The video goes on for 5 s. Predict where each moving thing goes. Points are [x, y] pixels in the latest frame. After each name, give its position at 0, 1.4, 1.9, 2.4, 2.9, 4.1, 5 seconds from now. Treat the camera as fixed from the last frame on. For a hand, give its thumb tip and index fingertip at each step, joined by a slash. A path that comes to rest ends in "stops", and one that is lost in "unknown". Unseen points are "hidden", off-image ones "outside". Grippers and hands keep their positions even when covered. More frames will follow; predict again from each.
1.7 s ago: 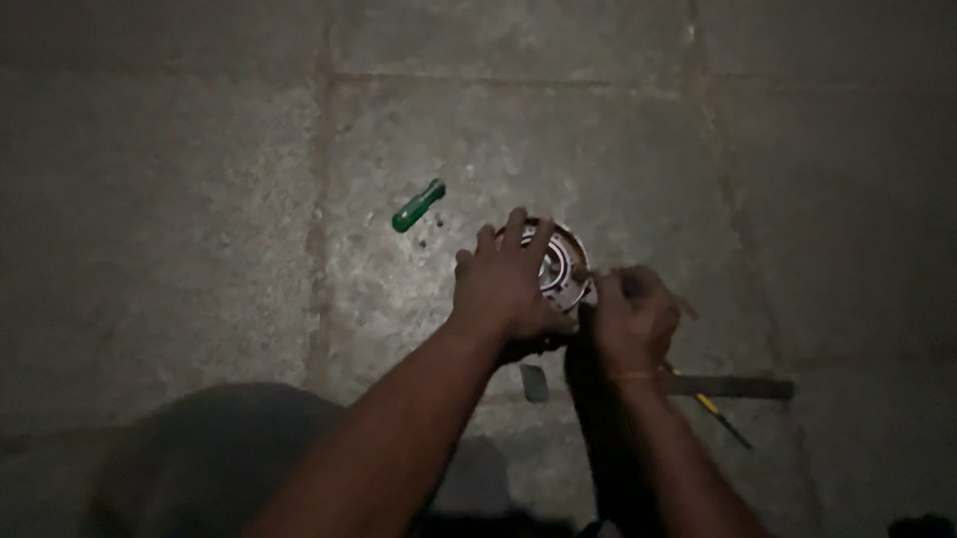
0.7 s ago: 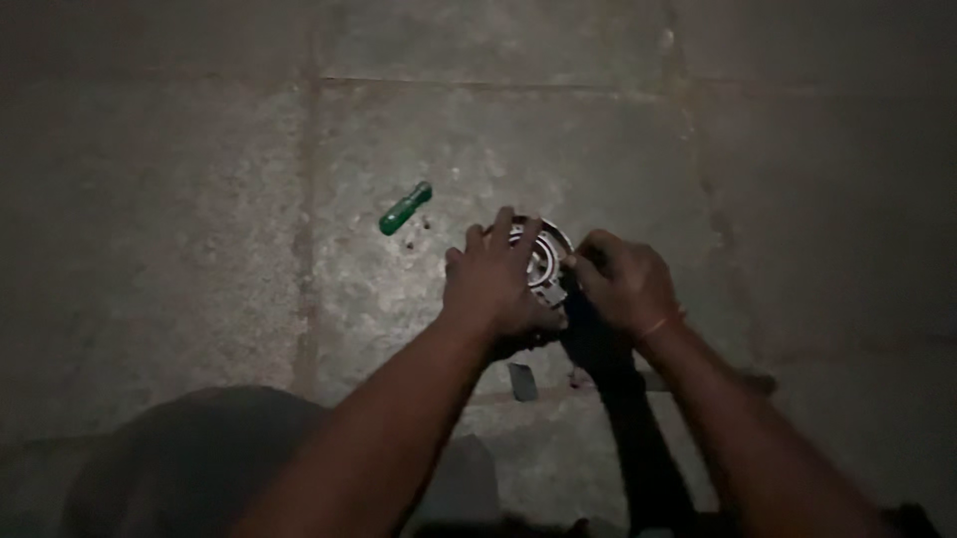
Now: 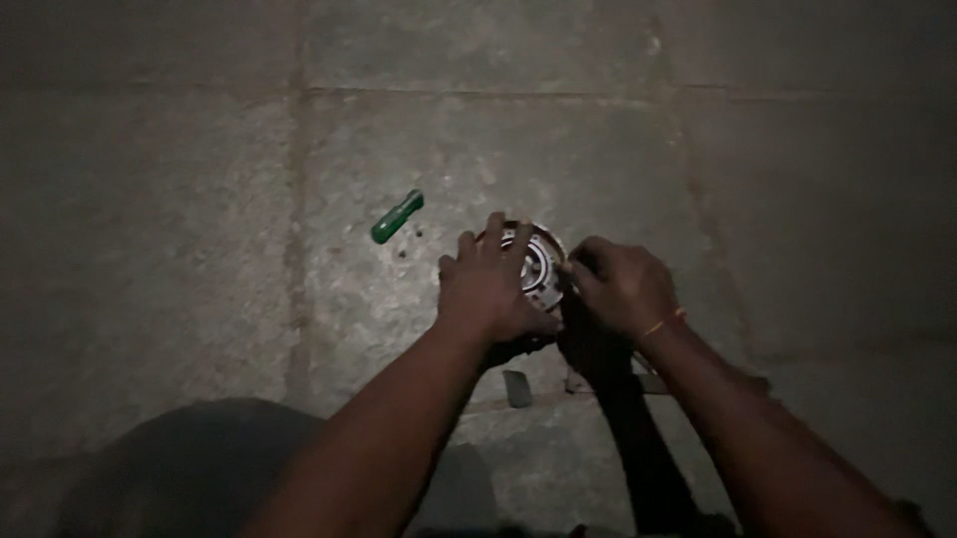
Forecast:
yellow-sleeved screwdriver shaft: [646, 363] [646, 363] [649, 337] [652, 319] [653, 306] [702, 259] [606, 292]
flat dark hacksaw blade: [652, 384] [652, 384] [655, 372] [666, 359] stops
right hand: [563, 276]/[577, 270] [658, 310]/[666, 319] [630, 332]/[642, 325] [675, 260]/[680, 250] [640, 255]/[620, 257] [652, 251]/[625, 256] [578, 283]/[587, 279]

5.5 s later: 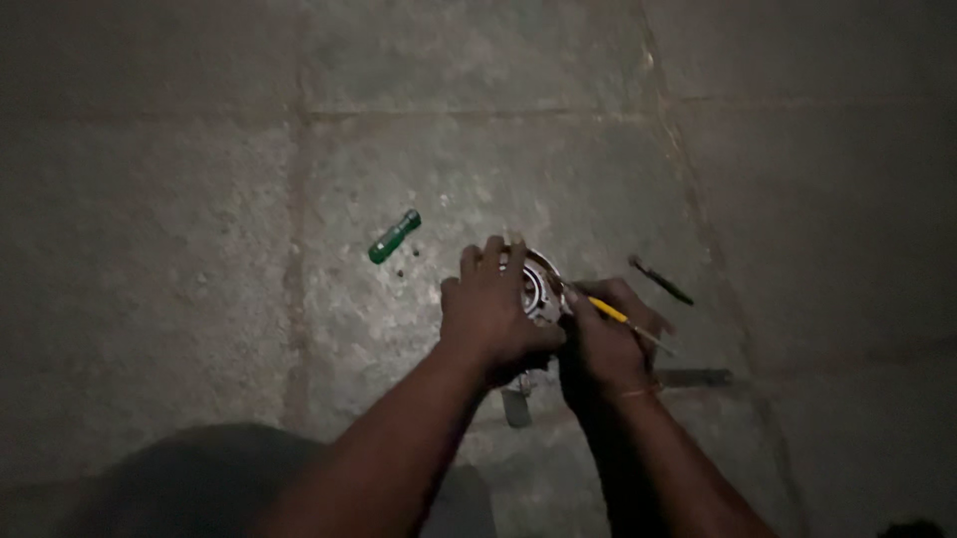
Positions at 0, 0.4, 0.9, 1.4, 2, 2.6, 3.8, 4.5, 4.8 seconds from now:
yellow-sleeved screwdriver shaft: [607, 309] [594, 313] [586, 299] [595, 323] [609, 307] [620, 306] [575, 329] [593, 321] [642, 291]
left hand: [557, 341]/[514, 240] [551, 338]/[515, 242] [550, 334]/[516, 244] [560, 327]/[517, 238] [559, 339]/[514, 239] [561, 339]/[514, 239] [558, 319]/[516, 235] [555, 328]/[518, 237] [565, 335]/[518, 235]
right hand: [573, 292]/[576, 296] [561, 293]/[569, 293] [559, 291]/[566, 287] [559, 296]/[566, 289] [568, 297]/[570, 297] [571, 293]/[572, 292] [555, 304]/[557, 288] [565, 300]/[568, 284] [587, 292]/[593, 278]

